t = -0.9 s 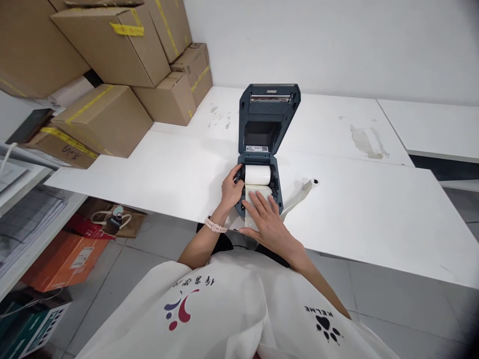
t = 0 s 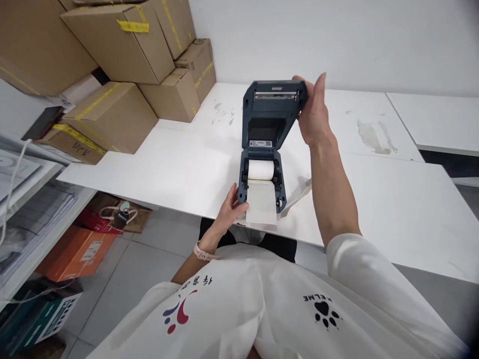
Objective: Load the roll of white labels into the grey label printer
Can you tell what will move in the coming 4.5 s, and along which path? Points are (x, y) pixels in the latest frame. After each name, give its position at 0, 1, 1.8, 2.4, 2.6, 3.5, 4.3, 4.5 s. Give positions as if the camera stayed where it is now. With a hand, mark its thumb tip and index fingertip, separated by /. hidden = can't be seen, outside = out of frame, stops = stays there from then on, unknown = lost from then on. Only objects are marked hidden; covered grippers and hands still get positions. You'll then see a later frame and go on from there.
grey label printer: (262, 162) (263, 176) (262, 177) (263, 178) (263, 176) (263, 157) (259, 154) (263, 159)
large white label roll: (260, 171) (260, 171) (260, 171) (260, 171) (260, 171) (260, 171) (272, 168) (319, 154)
left hand: (245, 199)/(234, 181) (249, 189)/(244, 178) (258, 214)/(252, 227) (245, 194)/(237, 178) (244, 195)/(238, 177) (244, 176)/(242, 158) stops
right hand: (326, 74)/(290, 79) (274, 188)/(279, 172) (272, 187)/(282, 170) (275, 186)/(286, 169) (281, 188)/(286, 173) (291, 97)/(302, 76) (276, 181)/(263, 158) (311, 168)/(307, 142)

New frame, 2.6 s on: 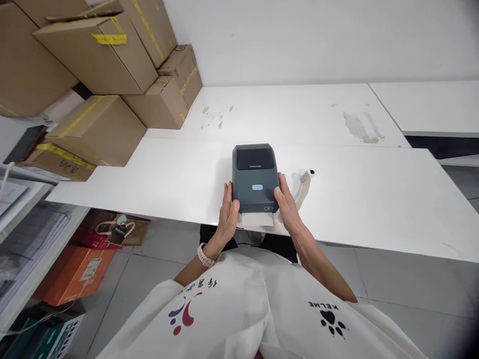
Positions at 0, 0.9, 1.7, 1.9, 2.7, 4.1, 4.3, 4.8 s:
grey label printer: (255, 178) (254, 159) (250, 156) (254, 162) stops
large white label roll: (253, 172) (253, 172) (262, 170) (307, 152) (298, 157) stops
small white paper roll: (310, 174) (310, 174) (310, 174) (310, 174) (302, 179) (252, 176) stops
left hand: (237, 199)/(231, 182) (238, 180)/(234, 162) (237, 181)/(233, 161) (237, 181)/(234, 161) (238, 181)/(234, 161) (242, 178)/(235, 160) (242, 177)/(235, 160) (250, 184)/(231, 168)
right hand: (274, 189)/(278, 173) (273, 99)/(282, 78) (268, 182)/(253, 161) (300, 167)/(294, 141) (304, 186)/(299, 179) (252, 215)/(243, 197) (253, 213)/(244, 199) (252, 221)/(245, 204)

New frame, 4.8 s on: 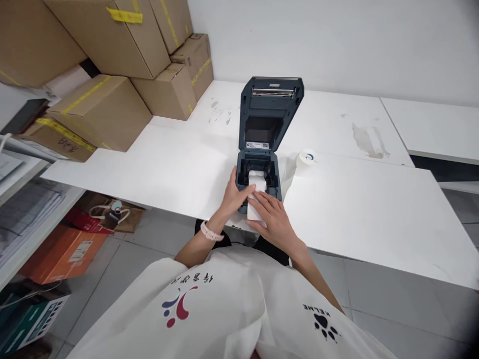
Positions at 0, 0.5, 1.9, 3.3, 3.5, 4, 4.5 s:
grey label printer: (259, 162) (259, 163) (260, 179) (260, 162) stops
small white paper roll: (257, 176) (257, 175) (257, 175) (257, 175) (257, 175) (253, 179) (331, 188)
left hand: (254, 183)/(236, 165) (253, 210)/(234, 185) (254, 215)/(252, 230) (249, 175)/(239, 155) (249, 176)/(239, 155) (241, 178)/(233, 153) (243, 177)/(234, 154)
right hand: (252, 221)/(247, 204) (326, 69)/(294, 71) (271, 194)/(275, 180) (290, 123)/(296, 101) (266, 141)/(265, 126) (260, 180)/(248, 178) (323, 194)/(321, 182)

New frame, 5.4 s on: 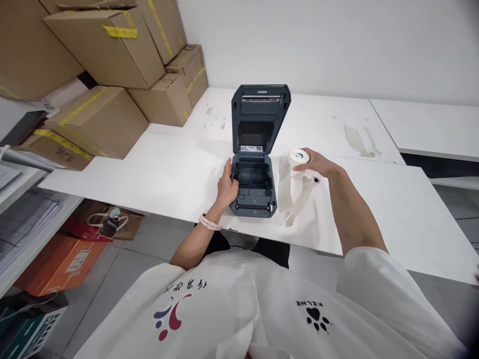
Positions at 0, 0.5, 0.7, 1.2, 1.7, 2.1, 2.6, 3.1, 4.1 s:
grey label printer: (253, 165) (253, 160) (253, 160) (253, 162) (254, 162) (252, 163) (254, 174) (254, 183) (254, 182)
large white label roll: (298, 162) (250, 174) stops
left hand: (237, 181)/(229, 158) (237, 183)/(230, 159) (236, 183)/(231, 159) (236, 181)/(233, 160) (237, 178)/(233, 161) (245, 205)/(231, 185) (217, 192)/(218, 181) (241, 198)/(236, 183) (249, 217)/(242, 235)
right hand: (293, 168)/(294, 154) (250, 185)/(245, 169) (246, 186)/(243, 171) (244, 216)/(238, 201) (237, 219)/(235, 199) (272, 164)/(267, 151) (287, 163)/(269, 150) (264, 199)/(270, 180) (265, 198)/(270, 181)

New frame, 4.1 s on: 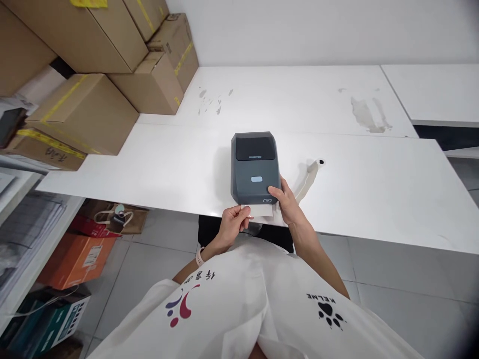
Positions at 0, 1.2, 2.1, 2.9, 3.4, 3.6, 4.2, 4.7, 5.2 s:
grey label printer: (255, 169) (255, 171) (254, 148) stops
large white label roll: (252, 161) (252, 161) (252, 161) (287, 154) (303, 142) stops
small white paper roll: (320, 163) (320, 163) (320, 163) (320, 163) (320, 163) (320, 163) (281, 162) (250, 165) (251, 165)
left hand: (252, 206)/(246, 224) (228, 190)/(227, 174) (242, 168)/(230, 148) (237, 170)/(233, 149) (236, 171)/(231, 150) (237, 171)/(231, 149) (238, 170)/(230, 149) (238, 171)/(233, 149) (241, 168)/(233, 149)
right hand: (268, 185)/(273, 166) (285, 184)/(282, 168) (274, 108)/(286, 79) (283, 170)/(269, 139) (296, 150)/(301, 129) (317, 158)/(318, 135) (274, 171)/(264, 161) (249, 175)/(242, 170) (250, 199)/(242, 189)

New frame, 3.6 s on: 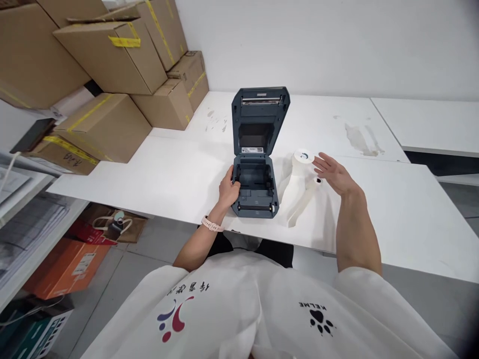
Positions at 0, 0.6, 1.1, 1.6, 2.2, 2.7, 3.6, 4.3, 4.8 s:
grey label printer: (254, 166) (255, 166) (254, 164) (255, 165) (255, 165) (254, 166) (255, 183) stops
small white paper roll: (317, 182) (279, 178) (251, 180) stops
left hand: (238, 184)/(234, 164) (239, 183)/(234, 164) (239, 184)/(236, 164) (242, 181)/(236, 163) (244, 181)/(236, 164) (251, 208)/(231, 187) (245, 194)/(234, 180) (242, 217)/(242, 231) (254, 224)/(245, 239)
right hand: (314, 177)/(315, 156) (273, 186)/(264, 176) (250, 189)/(244, 184) (249, 211)/(242, 201) (250, 211)/(243, 202) (276, 169)/(275, 155) (266, 192)/(280, 176) (267, 194)/(273, 178) (262, 191)/(277, 176)

